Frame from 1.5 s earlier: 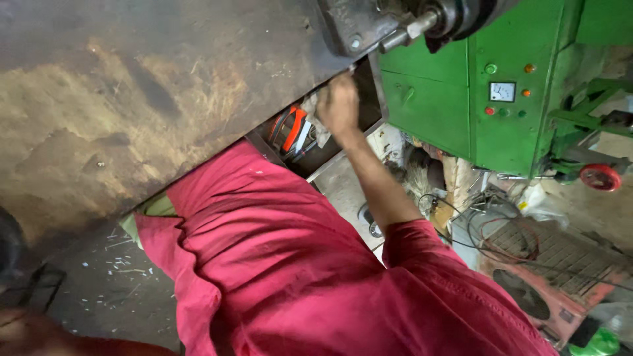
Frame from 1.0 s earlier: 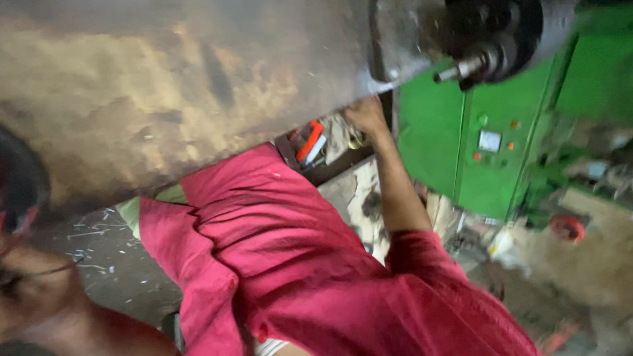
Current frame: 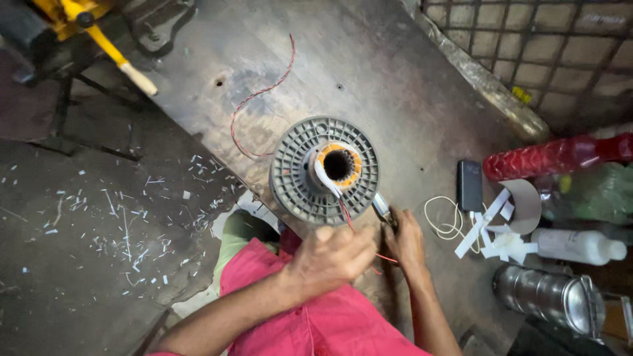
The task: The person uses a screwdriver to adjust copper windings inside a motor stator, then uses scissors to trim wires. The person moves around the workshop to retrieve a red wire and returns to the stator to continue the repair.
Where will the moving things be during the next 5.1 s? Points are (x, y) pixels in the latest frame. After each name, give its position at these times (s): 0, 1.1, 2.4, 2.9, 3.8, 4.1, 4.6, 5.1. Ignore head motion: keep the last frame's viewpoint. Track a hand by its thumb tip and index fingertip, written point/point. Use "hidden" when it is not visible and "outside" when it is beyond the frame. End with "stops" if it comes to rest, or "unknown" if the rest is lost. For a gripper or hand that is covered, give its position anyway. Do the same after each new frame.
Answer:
large brass-handled scissors: (385, 212) (387, 217) (375, 236) (376, 235) (379, 250) (379, 242) (376, 239) (375, 237)
red and black stator lead wires: (351, 225) (396, 244) (371, 243) (376, 245) (370, 246) (375, 249) (371, 245) (367, 248)
left hand: (364, 254)/(365, 246) (373, 243)/(386, 235) (382, 245)/(378, 232) (391, 247)/(393, 229) (387, 238)/(388, 225) (389, 247)/(390, 234) (389, 248)/(397, 233) (388, 247)/(396, 236)
right hand: (386, 224)/(391, 207) (397, 251)/(399, 232) (369, 276)/(383, 258) (373, 267)/(393, 264) (373, 295)/(388, 262) (368, 280)/(382, 254) (368, 279)/(382, 251) (370, 262)/(388, 259)

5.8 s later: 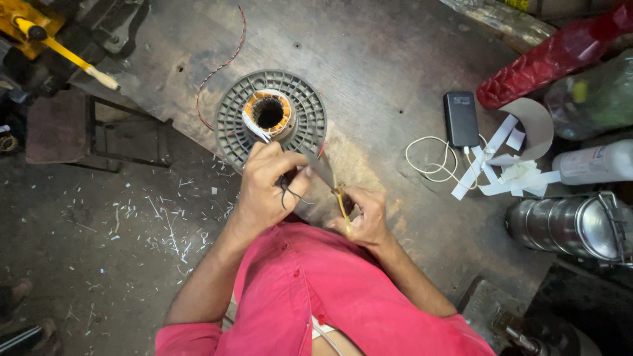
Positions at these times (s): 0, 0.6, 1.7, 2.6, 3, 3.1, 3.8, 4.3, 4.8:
large brass-handled scissors: (330, 184) (323, 204) (327, 178) (328, 183) (326, 179) (326, 179) (326, 176) (327, 174) (373, 158)
red and black stator lead wires: (285, 182) (291, 179) (287, 184) (298, 180) (294, 173) (294, 172) (290, 175) (292, 177) (304, 167)
left hand: (308, 171)/(306, 163) (312, 171)/(311, 158) (312, 175)/(313, 167) (316, 174)/(317, 155) (310, 170)/(310, 161) (309, 170)/(312, 160) (309, 174)/(315, 163) (308, 173)/(314, 162) (302, 168)/(300, 151)
right hand: (325, 221)/(339, 196) (320, 237)/(339, 205) (325, 208)/(339, 200) (324, 223)/(341, 197) (322, 224)/(336, 193) (321, 225)/(336, 193) (326, 203)/(342, 193) (329, 197)/(345, 195) (366, 189)/(380, 185)

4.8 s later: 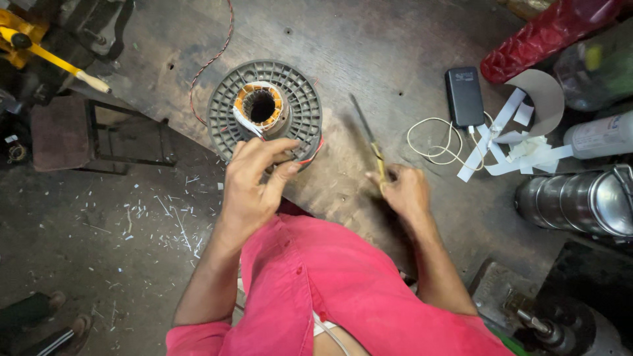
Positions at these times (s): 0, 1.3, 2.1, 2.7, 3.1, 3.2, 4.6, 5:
red and black stator lead wires: (299, 162) (253, 167) (255, 174) (276, 158) (299, 154) (305, 154) hidden hidden
left hand: (296, 164)/(293, 146) (244, 159)/(246, 158) (195, 154)/(200, 158) (157, 208)/(162, 204) (215, 271)/(220, 272) (217, 280)/(227, 277) outside outside
right hand: (368, 178)/(382, 173) (269, 176)/(258, 173) (266, 180)/(257, 176) (282, 177)/(272, 166) (322, 153)/(312, 146) (332, 151)/(324, 145) (211, 291)/(203, 286) outside

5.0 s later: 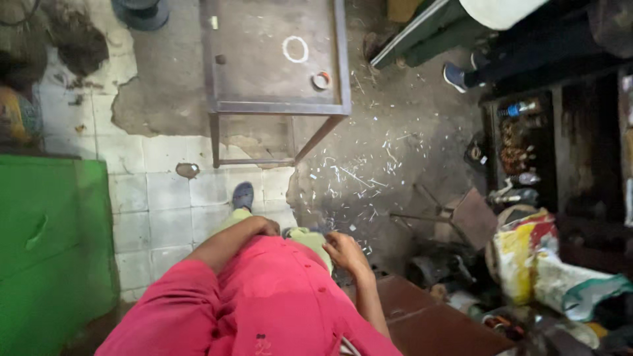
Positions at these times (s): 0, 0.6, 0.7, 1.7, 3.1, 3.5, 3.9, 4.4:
small tape roll: (321, 81) (314, 83) (307, 87) (137, 182) hidden hidden hidden hidden
left hand: (287, 248)/(287, 242) (220, 191)/(219, 186) (206, 191)/(204, 188) outside outside outside outside outside
right hand: (325, 244)/(327, 236) (297, 80)/(304, 71) (288, 80)/(295, 74) (113, 214)/(100, 208) outside outside outside outside

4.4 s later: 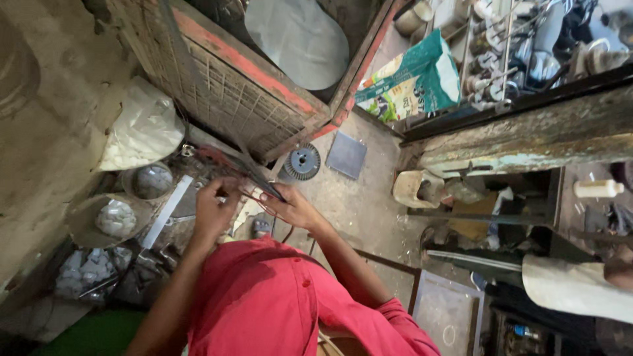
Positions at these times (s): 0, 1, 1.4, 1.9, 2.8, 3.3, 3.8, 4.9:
black cable with red wire leads: (247, 178) (350, 223) (345, 245) (306, 280) (406, 293) (417, 275) (340, 276) (358, 280)
left hand: (238, 189)/(237, 183) (298, 213)/(305, 205) (282, 263)/(286, 249) (313, 273)/(308, 269) (355, 259)/(357, 242) (366, 280)/(367, 292) (338, 226)/(346, 234) (352, 273)/(351, 269)
right hand: (266, 199)/(269, 205) (397, 242)/(390, 236) (393, 235)/(401, 198) (338, 273)/(335, 244) (438, 287)/(428, 296) (482, 272)/(471, 267) (348, 293)/(345, 276) (367, 291)/(364, 285)

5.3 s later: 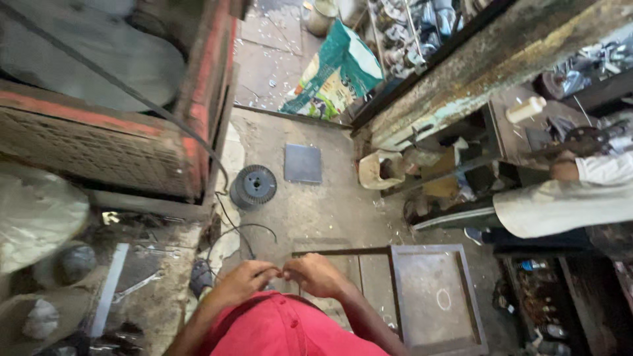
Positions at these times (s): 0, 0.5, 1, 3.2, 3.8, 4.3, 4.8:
black cable with red wire leads: (281, 272) (225, 264) (166, 282) hidden hidden (36, 311) (175, 261)
left hand: (273, 272)/(272, 275) (226, 277)/(230, 271) (165, 277)/(164, 266) unknown
right hand: (293, 274)/(291, 271) (249, 263)/(251, 261) (282, 99)/(277, 102) unknown

